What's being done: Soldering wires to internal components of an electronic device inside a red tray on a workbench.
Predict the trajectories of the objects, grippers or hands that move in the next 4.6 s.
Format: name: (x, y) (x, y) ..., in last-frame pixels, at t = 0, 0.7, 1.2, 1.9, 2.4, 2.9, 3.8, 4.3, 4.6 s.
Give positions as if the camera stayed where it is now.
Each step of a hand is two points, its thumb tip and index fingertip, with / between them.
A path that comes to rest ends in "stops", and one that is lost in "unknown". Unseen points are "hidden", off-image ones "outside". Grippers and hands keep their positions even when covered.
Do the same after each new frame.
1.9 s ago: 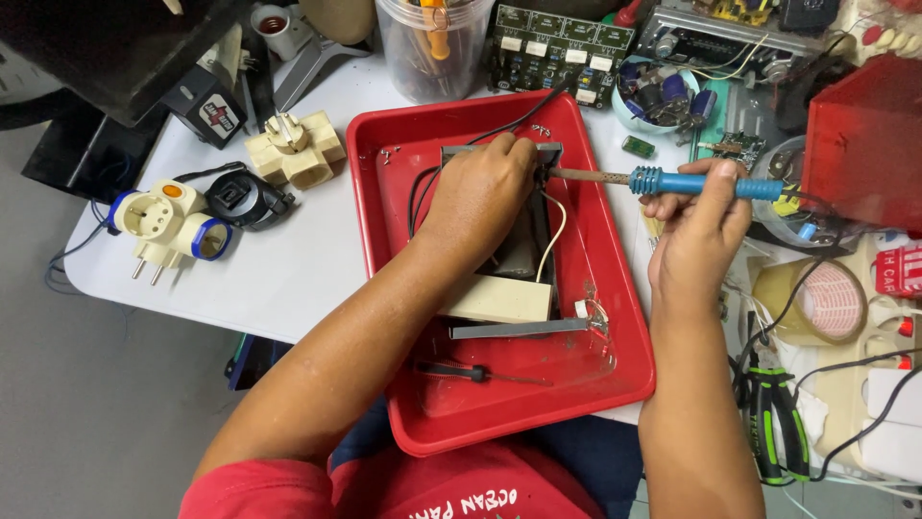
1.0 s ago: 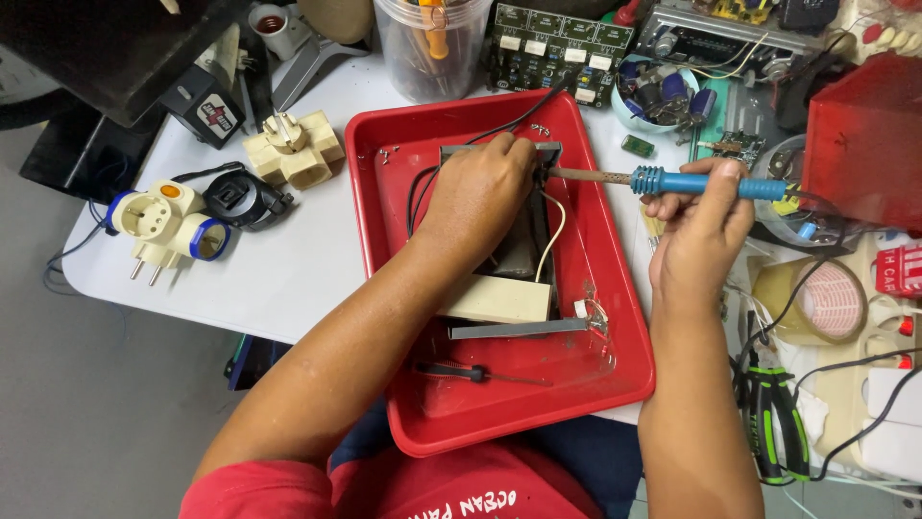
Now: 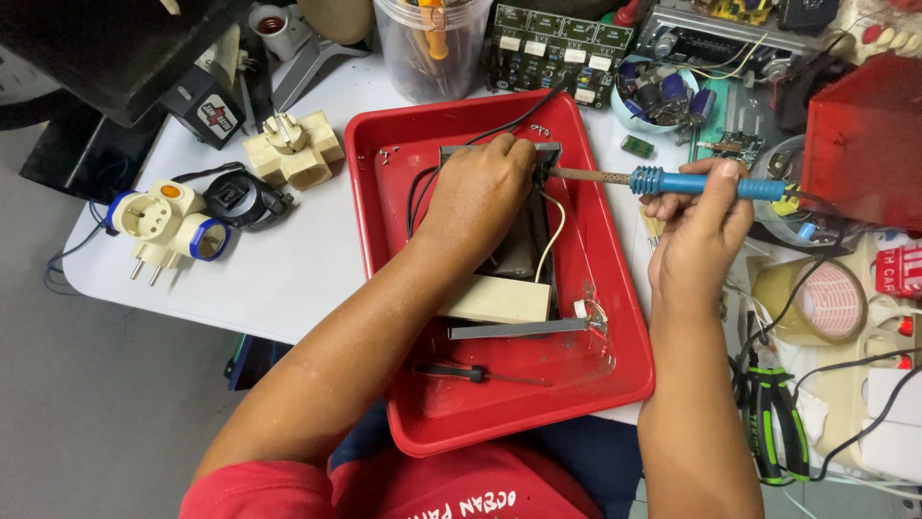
blue-handled soldering iron: (670, 182) (671, 183) (709, 180) (678, 191) (663, 189) stops
right hand: (730, 166)/(685, 177) (732, 166)/(689, 177) (756, 168)/(726, 165) (707, 170)/(688, 188) (691, 168)/(673, 186) (692, 168)/(671, 186) (702, 168)/(671, 180) stops

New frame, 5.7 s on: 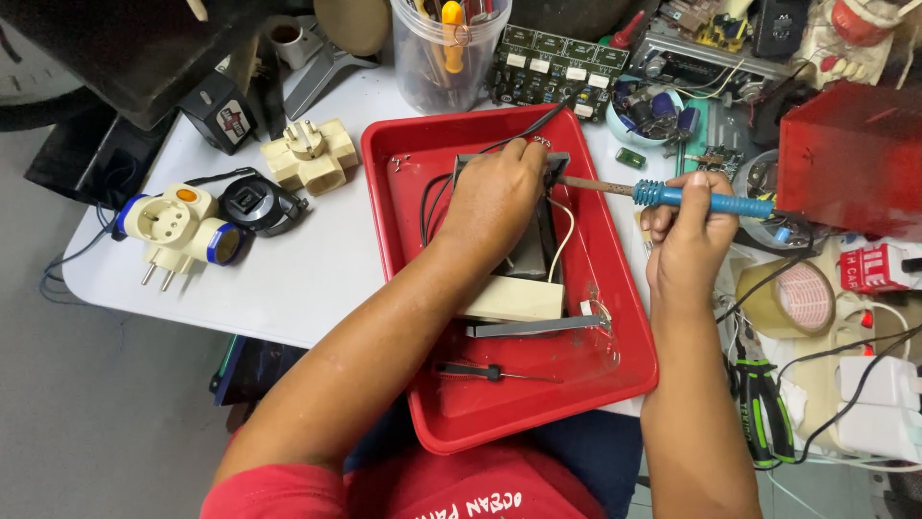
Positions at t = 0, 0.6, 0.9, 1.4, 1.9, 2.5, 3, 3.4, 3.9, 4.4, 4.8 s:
blue-handled soldering iron: (667, 196) (665, 196) (666, 195) (673, 195) (688, 199) (692, 195) (678, 199) stops
black power cord: (506, 141) (504, 143) (504, 142) (511, 139) (528, 134) (524, 136) stops
right hand: (699, 175)/(672, 186) (699, 175)/(671, 185) (699, 175)/(670, 187) (707, 176)/(678, 186) (724, 181)/(696, 189) (718, 178)/(697, 186) (708, 180)/(683, 190) (695, 180)/(673, 189) stops

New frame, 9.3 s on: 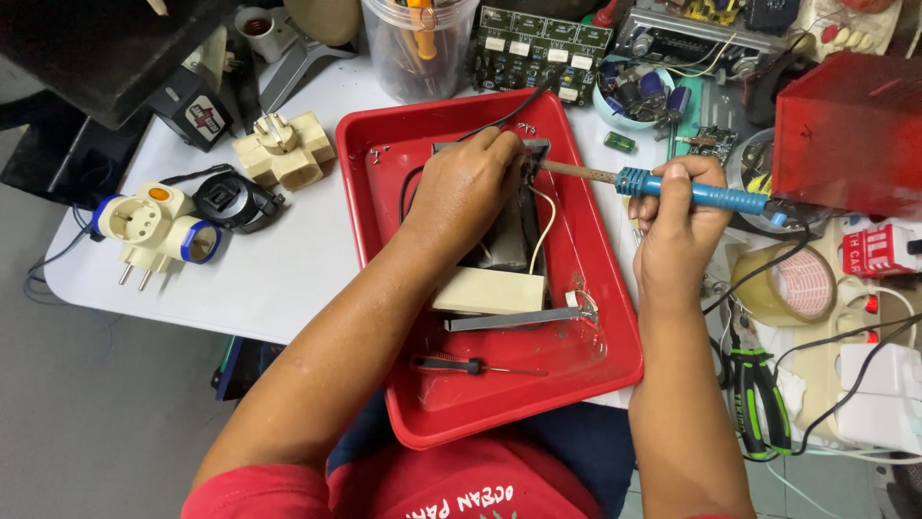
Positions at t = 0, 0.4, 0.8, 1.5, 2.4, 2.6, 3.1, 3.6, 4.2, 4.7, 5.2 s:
blue-handled soldering iron: (653, 185) (655, 184) (656, 184) (663, 187) (656, 201) (637, 204) (613, 253) (616, 268) (636, 261) (622, 262) (588, 251)
left hand: (517, 163)/(513, 158) (518, 161)/(511, 160) (517, 163)/(511, 158) (500, 152)/(495, 142) (493, 163)/(489, 154) (493, 163)/(491, 154) (495, 168)/(493, 155) (499, 168)/(495, 156) (495, 166)/(493, 157) (498, 168)/(495, 158) (503, 167)/(500, 157)
right hand: (676, 165)/(657, 177) (677, 165)/(658, 177) (678, 166)/(658, 177) (687, 167)/(669, 179) (673, 191)/(662, 194) (685, 210)/(645, 198) (631, 281)/(623, 243) (643, 298)/(624, 269) (674, 291)/(650, 267) (657, 292)/(633, 267) (611, 282)/(593, 256)

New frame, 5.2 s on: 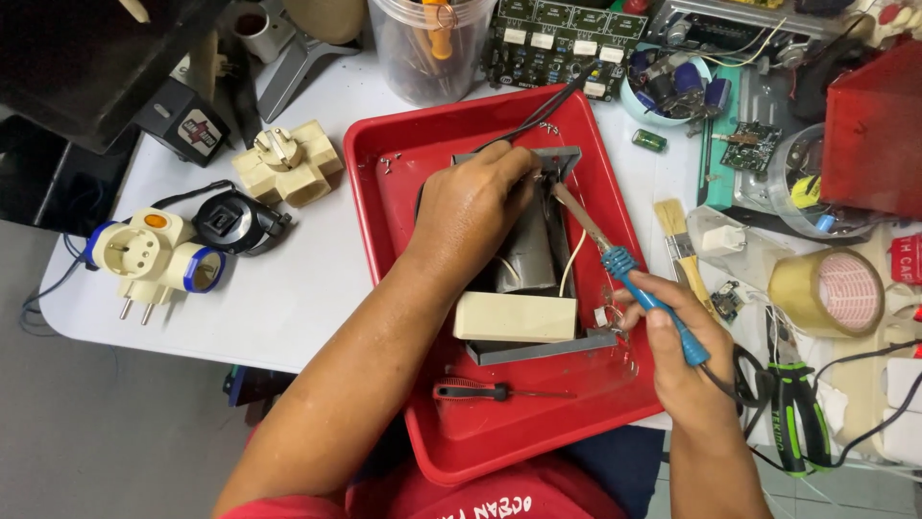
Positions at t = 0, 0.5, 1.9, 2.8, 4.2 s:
blue-handled soldering iron: (627, 274) (616, 274) (609, 276) stops
right hand: (655, 311)/(631, 278) (637, 313)/(619, 280) (622, 319)/(605, 283) (619, 320)/(605, 284) (611, 323)/(602, 285)

